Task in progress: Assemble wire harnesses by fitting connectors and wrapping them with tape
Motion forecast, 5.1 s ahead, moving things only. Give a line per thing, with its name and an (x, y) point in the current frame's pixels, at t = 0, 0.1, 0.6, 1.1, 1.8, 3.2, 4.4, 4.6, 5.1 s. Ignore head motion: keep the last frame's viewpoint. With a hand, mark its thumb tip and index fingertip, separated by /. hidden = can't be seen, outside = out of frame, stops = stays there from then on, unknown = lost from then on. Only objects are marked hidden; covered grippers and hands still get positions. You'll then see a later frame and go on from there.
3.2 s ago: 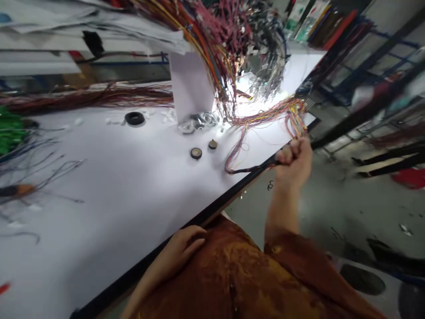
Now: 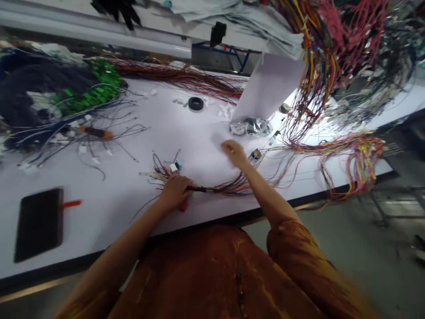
long multicolored wire harness: (266, 168) (269, 168) (263, 162) (266, 164) (258, 171) (261, 169) (257, 169) (259, 167) (261, 167)
black utility knife: (274, 136) (274, 136) (274, 136) (280, 138) (281, 166) (209, 154) (205, 182) (214, 177) (218, 161)
scrap of black tape: (201, 189) (201, 189) (196, 184) (196, 184) (196, 185) (197, 186) (196, 183) stops
red connector on a wire: (183, 206) (183, 206) (186, 206) (185, 205) (187, 204) (190, 205) stops
left hand: (191, 191)/(193, 183) (192, 191)/(193, 184) (189, 186)/(184, 184) (188, 186)/(183, 184) (185, 189)/(185, 183) (191, 189)/(192, 186) (191, 182)/(192, 184) (191, 181)/(192, 184) (193, 183)/(193, 180)
right hand: (223, 148)/(219, 148) (245, 137)/(239, 137) unknown

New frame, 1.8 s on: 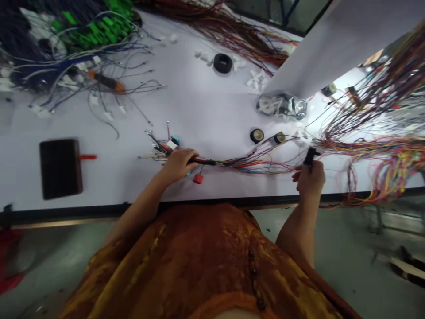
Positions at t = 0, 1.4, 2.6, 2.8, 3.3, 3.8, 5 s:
black utility knife: (309, 159) (227, 130) (222, 159) (232, 155) (242, 117) stops
scrap of black tape: (211, 162) (211, 163) (211, 160) (211, 160) (211, 158) (211, 156) (214, 189)
red connector on a wire: (198, 178) (200, 180) (200, 180) (200, 180) (202, 179) (197, 171) (198, 165)
left hand: (198, 163)/(199, 157) (205, 165)/(206, 162) (206, 158)/(206, 160) (205, 157)/(205, 160) (208, 159)/(207, 156) (206, 156)/(207, 157) (205, 149)/(203, 151)
right hand: (303, 166)/(300, 164) (228, 130)/(229, 128) (225, 162)/(222, 164) (232, 155)/(231, 156) (215, 161)/(212, 162) (217, 156)/(212, 155) (216, 180)/(218, 183)

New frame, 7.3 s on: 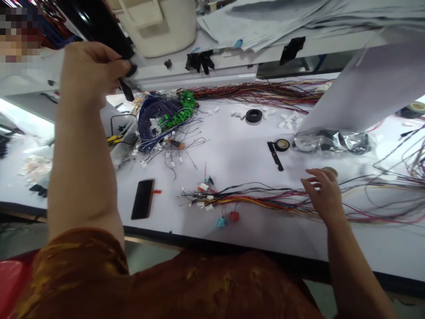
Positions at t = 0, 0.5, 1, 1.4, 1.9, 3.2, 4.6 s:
long multicolored wire harness: (312, 204) (312, 204) (312, 204) (359, 213) (342, 210) (360, 205) (370, 187)
red connector on a wire: (234, 216) (234, 216) (234, 216) (238, 217) (237, 218) (256, 180) (274, 183)
bunch of branched black wires: hidden hidden hidden hidden hidden (270, 202) (248, 215)
right hand: (302, 179)/(303, 172) (305, 178)/(305, 181) (344, 185)/(332, 180) (348, 216)/(338, 206) (302, 188)/(299, 186) (333, 169)/(327, 169) (275, 190)/(272, 187)

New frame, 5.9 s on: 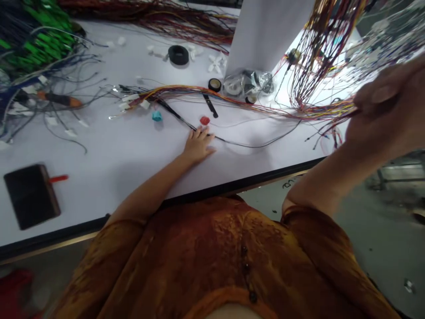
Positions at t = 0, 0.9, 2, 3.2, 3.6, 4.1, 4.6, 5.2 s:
red wires with white connector: (335, 121) (197, 169) (198, 179) (200, 177) stops
red connector on a wire: (205, 121) (205, 121) (203, 19) (196, 68) stops
bunch of branched black wires: (196, 130) (197, 123) (197, 123) (181, 110) (183, 130) stops
left hand: (215, 149)/(214, 134) (142, 173)/(139, 173) (182, 183)/(187, 184) (179, 159)/(184, 153) (137, 97)/(145, 92) (154, 140)/(154, 138) (152, 139)/(149, 136) (206, 137)/(208, 136)
right hand: (290, 121)/(277, 113) (253, 162)/(258, 156) (207, 50)/(205, 48) (189, 116)/(190, 115) (203, 145)/(207, 147) (216, 142)/(215, 145) (233, 144)/(231, 145) (226, 140)/(226, 142)

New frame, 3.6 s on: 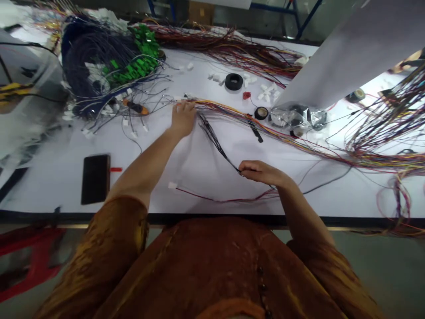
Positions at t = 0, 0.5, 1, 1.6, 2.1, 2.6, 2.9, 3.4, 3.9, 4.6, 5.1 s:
bunch of branched black wires: (229, 161) (227, 160) (230, 163) (225, 160) (231, 162) (233, 163) (232, 166) (226, 162) (214, 160) (218, 176) (213, 178)
left hand: (191, 116)/(197, 112) (194, 155)/(194, 153) (197, 159)/(194, 155) (242, 163)/(244, 162) (238, 168)/(235, 169) (234, 163)/(232, 164) (233, 168)/(231, 168) (224, 154)/(223, 154) (170, 133)/(173, 128) (179, 164)/(180, 143) (156, 195)/(157, 196)
right hand: (241, 175)/(244, 177) (251, 171)/(249, 173) (269, 177)/(265, 177) (263, 173)/(262, 174) (261, 163)/(262, 168) (255, 171)/(254, 173) (260, 161)/(257, 169) (251, 171)/(250, 176) (253, 171)/(251, 176) (257, 163)/(254, 168) (243, 171)/(245, 160)

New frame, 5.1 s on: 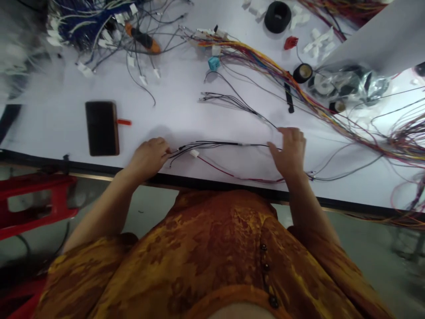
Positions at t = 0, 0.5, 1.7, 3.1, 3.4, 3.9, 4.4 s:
bunch of branched black wires: (239, 144) (225, 129) (240, 134) (233, 133) (234, 134) (234, 139) (238, 134)
left hand: (170, 156)/(171, 158) (164, 140)/(166, 140) (154, 127)/(155, 133) (231, 134)/(230, 138) (231, 135)/(231, 138) (220, 126)/(217, 129) (220, 127)/(220, 121)
right hand: (267, 143)/(272, 131) (236, 138)/(230, 138) (233, 136)/(234, 132) (235, 135)/(236, 135) (235, 136)/(237, 136) (231, 141)/(238, 143) (235, 133)/(236, 136)

